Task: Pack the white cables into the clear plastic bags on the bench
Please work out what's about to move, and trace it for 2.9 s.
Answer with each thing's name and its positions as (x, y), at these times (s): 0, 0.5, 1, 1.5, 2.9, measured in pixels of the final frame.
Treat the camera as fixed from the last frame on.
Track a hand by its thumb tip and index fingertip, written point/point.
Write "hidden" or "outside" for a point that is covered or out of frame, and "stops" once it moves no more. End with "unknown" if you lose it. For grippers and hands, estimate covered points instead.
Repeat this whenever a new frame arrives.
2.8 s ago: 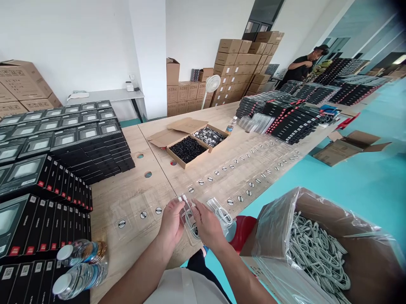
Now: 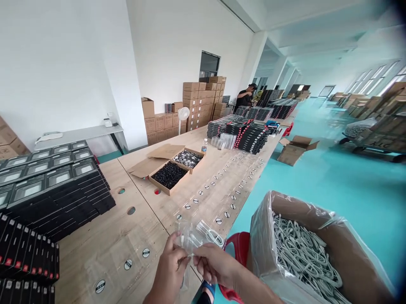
coiled white cable: (188, 258) (171, 296) (181, 263) (183, 253) (169, 238)
clear plastic bag with round sticker: (187, 245) (173, 293) (181, 259) (183, 255) (170, 238)
left hand: (190, 255)/(190, 263) (190, 278)/(184, 279) (182, 241)/(168, 214) (182, 236)/(175, 225) (165, 224)/(157, 209)
right hand: (191, 247)/(195, 265) (182, 263)/(179, 275) (182, 229)/(182, 228) (182, 223)/(178, 225) (175, 245)/(170, 237)

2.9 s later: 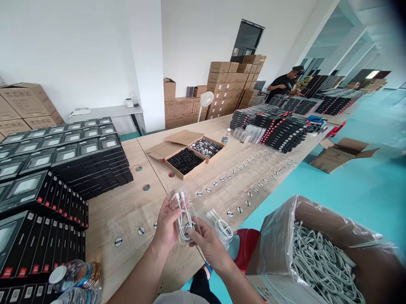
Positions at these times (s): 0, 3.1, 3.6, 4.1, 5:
coiled white cable: (184, 220) (208, 238) (208, 238) hidden hidden
clear plastic bag with round sticker: (184, 220) (206, 237) (206, 237) hidden hidden
coiled white cable: hidden (360, 281) (256, 242) (225, 231) (212, 226)
right hand: (190, 227)/(184, 219) (368, 277)/(363, 276) (277, 257)/(266, 256) (240, 226)/(224, 225) (210, 226)/(209, 236)

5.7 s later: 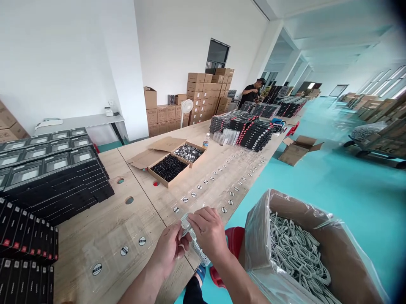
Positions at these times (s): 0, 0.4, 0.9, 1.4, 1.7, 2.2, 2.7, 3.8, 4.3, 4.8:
coiled white cable: (187, 226) (187, 231) (192, 222) (195, 231) (191, 229) (189, 224) (195, 230) (179, 237) (176, 240) (173, 230)
clear plastic bag with round sticker: (138, 232) (138, 232) (138, 232) (139, 232) (155, 228) (171, 226) (171, 236) (172, 236) (170, 239) (165, 230)
left hand: (181, 218)/(179, 235) (181, 222)/(180, 237) (176, 228)/(184, 232) (143, 248)/(150, 249) (162, 247)/(170, 248) (168, 222)/(153, 208) (171, 228)/(169, 216) (172, 224)/(165, 215) (168, 218)/(167, 222) (170, 220)/(164, 222)
right hand: (189, 216)/(186, 218) (185, 220)/(187, 225) (193, 214)/(189, 212) (192, 220)/(189, 225) (184, 222)/(184, 225) (183, 227)/(186, 228) (193, 218)/(193, 225) (175, 230)/(175, 239) (173, 233)/(172, 240) (172, 238)/(171, 240)

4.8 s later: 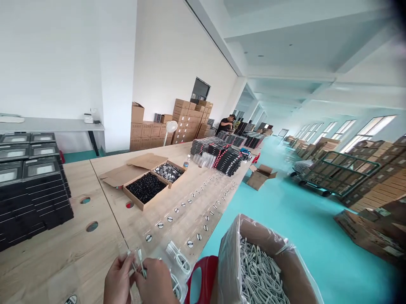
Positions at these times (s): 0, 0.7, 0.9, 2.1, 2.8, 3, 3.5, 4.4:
coiled white cable: (141, 266) (142, 264) (146, 259) (133, 268) (134, 266) (134, 281) (135, 287) (144, 263)
clear plastic bag with round sticker: (131, 266) (136, 261) (142, 264) (130, 269) (133, 266) (133, 277) (135, 285) (145, 264)
left hand: (138, 253)/(131, 255) (139, 252)/(134, 246) (140, 248)/(138, 244) (135, 239)/(129, 246) (131, 238)/(127, 244) (137, 246)/(132, 252) unknown
right hand: (138, 277)/(136, 280) (148, 258)/(146, 270) (148, 252)/(149, 270) (143, 266)/(139, 262) (144, 269)/(147, 253) (141, 274)/(143, 255) (139, 277)/(140, 255) (147, 261)/(152, 242)

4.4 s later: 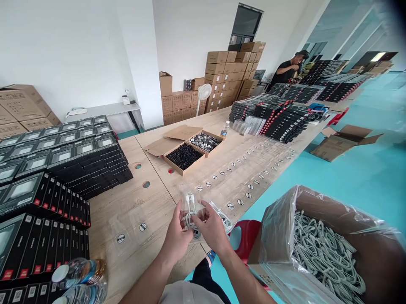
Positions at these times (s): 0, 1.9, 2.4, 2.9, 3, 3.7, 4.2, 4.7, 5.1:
coiled white cable: (192, 215) hidden (209, 232) (209, 232) (209, 232) (209, 232) hidden hidden hidden
clear plastic bag with round sticker: (192, 216) hidden (207, 231) (207, 231) (207, 231) (207, 231) hidden hidden hidden
coiled white cable: hidden hidden hidden (349, 270) (369, 270) (216, 231) (198, 209) (179, 196) (183, 202)
right hand: (194, 214)/(196, 201) (246, 210)/(239, 207) (317, 255)/(323, 259) (338, 257)/(354, 270) (363, 256)/(370, 268) (217, 232)/(209, 231) (198, 205)/(197, 206) (190, 187)/(186, 195) (186, 202)/(187, 210)

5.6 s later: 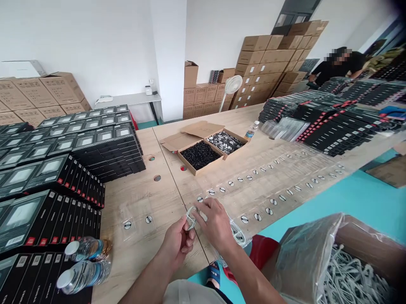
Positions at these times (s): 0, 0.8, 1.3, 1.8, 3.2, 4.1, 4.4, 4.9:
coiled white cable: (192, 219) (191, 211) (181, 208) (187, 211) (189, 230) (180, 225) (177, 227) (175, 232)
clear plastic bag with round sticker: (147, 212) (147, 215) (167, 212) (174, 215) (177, 223) (179, 222) (178, 225) (176, 227)
left hand: (185, 212)/(185, 227) (162, 235)/(162, 230) (169, 230)/(176, 232) (167, 209)/(151, 195) (171, 212)/(174, 210) (168, 211)/(165, 202) (168, 216)/(164, 206) (169, 210)/(167, 212)
right hand: (197, 209)/(195, 204) (188, 205)/(186, 203) (176, 212)/(178, 213) (181, 215)/(183, 214) (178, 220)/(181, 225) (175, 215)/(179, 222) (171, 218)/(174, 223) (166, 220)/(172, 228)

